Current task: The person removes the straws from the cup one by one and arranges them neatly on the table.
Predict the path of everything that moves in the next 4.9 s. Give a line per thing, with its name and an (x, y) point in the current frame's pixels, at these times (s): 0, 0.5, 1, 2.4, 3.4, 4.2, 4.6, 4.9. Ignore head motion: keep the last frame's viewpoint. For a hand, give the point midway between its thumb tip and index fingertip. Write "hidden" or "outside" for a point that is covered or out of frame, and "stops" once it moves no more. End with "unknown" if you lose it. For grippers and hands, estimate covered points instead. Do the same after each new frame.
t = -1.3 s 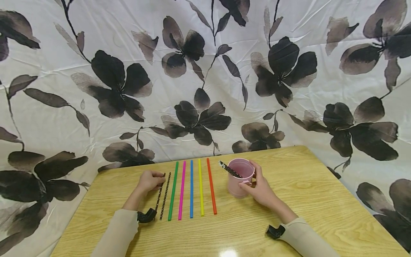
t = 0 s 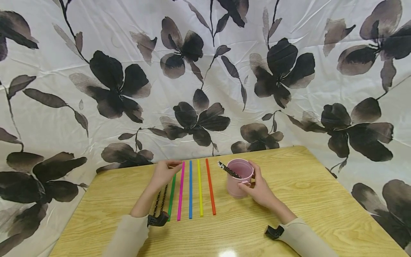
black gold-patterned paper straw: hidden hidden hidden (206, 157) (137, 173) (132, 191) (134, 193) (136, 196)
left hand: (177, 164) (206, 170) (219, 171) (188, 150) (132, 150) (129, 165) (132, 171) (134, 175)

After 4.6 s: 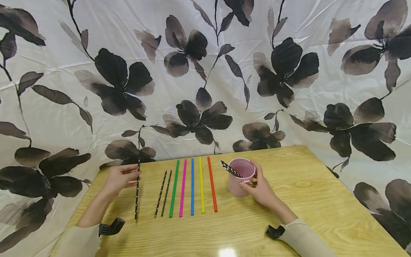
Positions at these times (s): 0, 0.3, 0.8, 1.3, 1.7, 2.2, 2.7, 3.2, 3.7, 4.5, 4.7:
black gold-patterned paper straw: (137, 190) (139, 193) (146, 192) (150, 193) (154, 192) stops
left hand: (135, 168) (137, 172) (144, 174) (150, 176) (153, 176) (155, 176) (156, 177) (156, 177) (156, 177) (154, 171) (160, 165)

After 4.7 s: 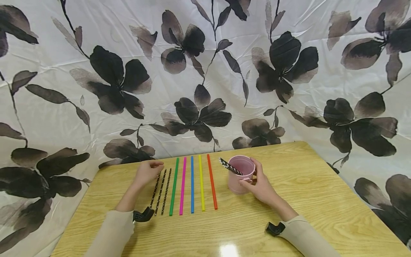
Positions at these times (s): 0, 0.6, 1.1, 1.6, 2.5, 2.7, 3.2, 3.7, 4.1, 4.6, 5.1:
black finely patterned paper straw: hidden hidden hidden hidden (208, 159) (183, 162) (151, 170) (132, 179) (131, 184) (137, 190) (142, 191)
left hand: (159, 164) (199, 165) (218, 167) (223, 167) (193, 153) (180, 148) (148, 146) (130, 149) (133, 157) (135, 164) (141, 167)

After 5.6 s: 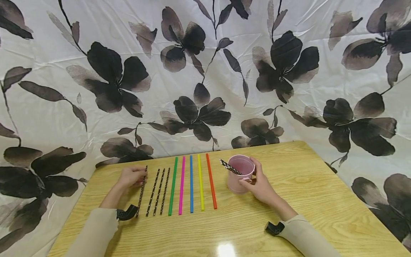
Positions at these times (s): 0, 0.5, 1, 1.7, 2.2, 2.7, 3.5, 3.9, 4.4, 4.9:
left hand: (142, 170) (146, 172) (148, 173) (149, 173) (149, 172) (149, 163) (192, 165) (210, 168) (220, 167) (215, 166)

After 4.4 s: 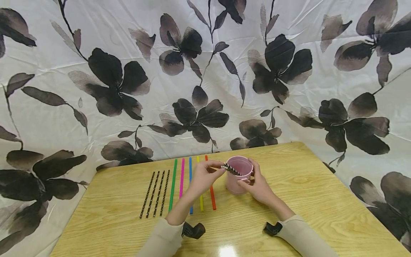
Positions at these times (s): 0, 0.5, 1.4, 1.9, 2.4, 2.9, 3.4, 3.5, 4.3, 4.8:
black paper straw with white spots: hidden (227, 169) (160, 170) (134, 187) (128, 194) (126, 198) (131, 199) (131, 198) (137, 198) (139, 198)
left hand: (218, 166) (213, 165) (147, 145) (130, 152) (129, 162) (131, 168) (133, 170) (133, 171) (140, 173) (143, 172)

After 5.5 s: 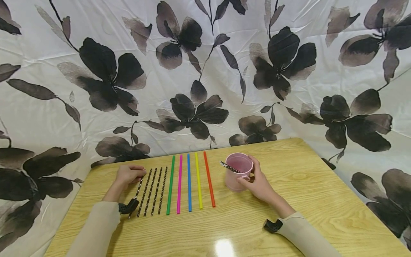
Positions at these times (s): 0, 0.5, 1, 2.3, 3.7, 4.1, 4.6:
black patterned paper straw: hidden hidden hidden hidden (232, 168) (226, 164) (189, 166)
left hand: (140, 168) (140, 168) (140, 168) (167, 160) (222, 166) (211, 157) (175, 153)

